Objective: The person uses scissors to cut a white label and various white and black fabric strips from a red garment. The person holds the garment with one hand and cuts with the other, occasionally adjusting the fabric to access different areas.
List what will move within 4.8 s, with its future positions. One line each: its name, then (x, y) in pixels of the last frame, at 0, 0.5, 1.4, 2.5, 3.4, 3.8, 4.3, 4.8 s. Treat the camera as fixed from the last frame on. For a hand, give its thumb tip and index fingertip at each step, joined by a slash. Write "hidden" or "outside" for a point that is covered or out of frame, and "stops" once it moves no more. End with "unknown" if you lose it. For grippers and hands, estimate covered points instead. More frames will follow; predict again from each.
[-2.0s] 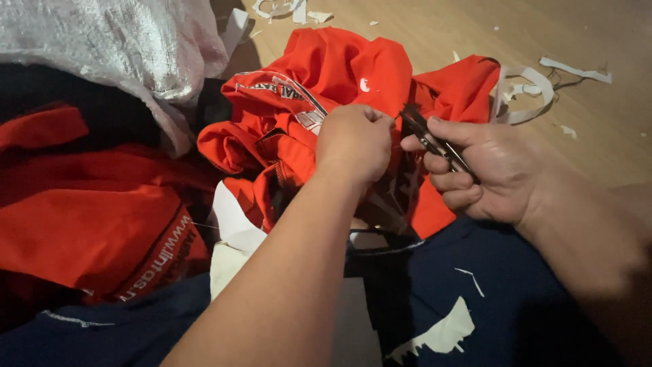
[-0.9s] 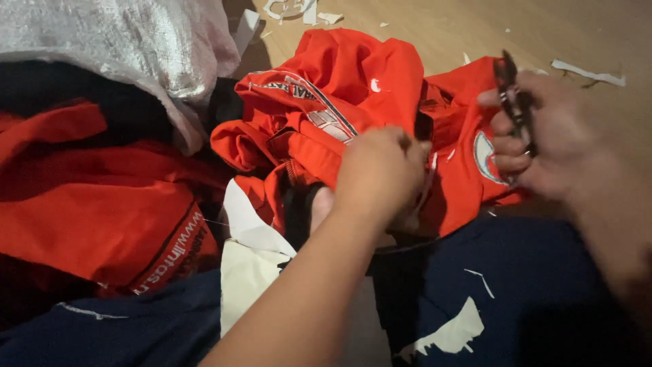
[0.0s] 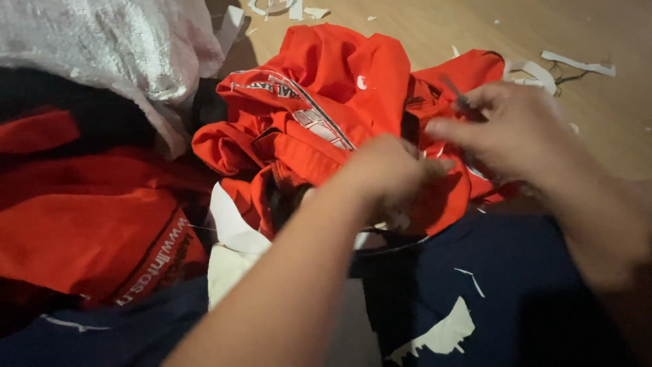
red garment with black panel and logos: (341, 112) (347, 102) (359, 102) (351, 99) (337, 95) (363, 102) (351, 102) (353, 100)
black thread snip scissors: (464, 102) (541, 92) (572, 52) (508, 90) (529, 64) (513, 60) (624, 45) (625, 41)
thin white fabric strip: hidden (450, 168) (450, 168) (452, 140) (478, 101) hidden hidden hidden
left hand: (435, 159)/(430, 170) (378, 103)/(339, 101) (487, 132)/(442, 148) (378, 105)/(379, 95) (323, 81)/(336, 69) (335, 21)/(332, 3) (355, 149)/(353, 116) (357, 138)/(345, 143)
right hand: (430, 119)/(453, 115) (521, 118)/(520, 104) (536, 62)/(538, 64) (474, 137)/(480, 121) (506, 116)/(500, 96) (466, 74)/(488, 76) (576, 55)/(592, 45) (579, 62)/(576, 49)

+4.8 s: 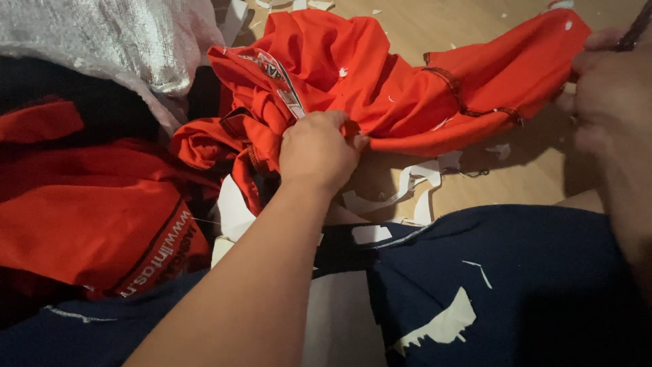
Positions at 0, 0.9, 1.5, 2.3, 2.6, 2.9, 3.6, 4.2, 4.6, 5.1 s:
red garment with black panel and logos: (357, 94) (388, 91) (365, 87) (374, 89) (368, 96) (380, 89) (373, 95) (394, 101) (388, 105) (349, 101)
black thread snip scissors: (634, 34) (501, 65) (490, 76) (582, 14) (597, 22) (609, 16) (556, 29) (416, 143) (426, 141) (455, 102)
left hand: (361, 131)/(349, 136) (391, 32)/(403, 42) (328, 155)/(296, 81) (362, 148)/(324, 127) (346, 152)/(309, 138) (355, 118)/(371, 103) (337, 97)/(342, 100) (344, 135)/(348, 143) (354, 124)/(352, 128) (348, 126)/(349, 135)
right hand: (586, 56)/(583, 42) (463, 81)/(496, 67) (471, 82)/(461, 84) (520, 39)/(520, 33) (536, 50)/(539, 39) (545, 43)/(553, 36) (522, 36)/(512, 26) (411, 154)/(402, 148) (416, 154)/(409, 148) (449, 118)/(435, 103)

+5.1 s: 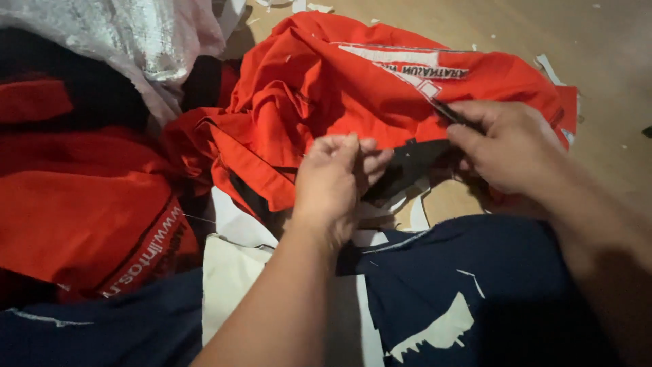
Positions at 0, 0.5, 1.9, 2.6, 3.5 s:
black thread snip scissors: (455, 117) (454, 125) (512, 92) (527, 77) (490, 126)
left hand: (351, 133)/(351, 142) (370, 73)/(374, 84) (386, 140)/(398, 143) (474, 114)/(462, 116) (442, 107)/(445, 125)
right hand: (449, 132)/(435, 116) (452, 146)/(455, 109) (482, 92)/(497, 116) (506, 95)/(507, 114) (485, 131)/(484, 129)

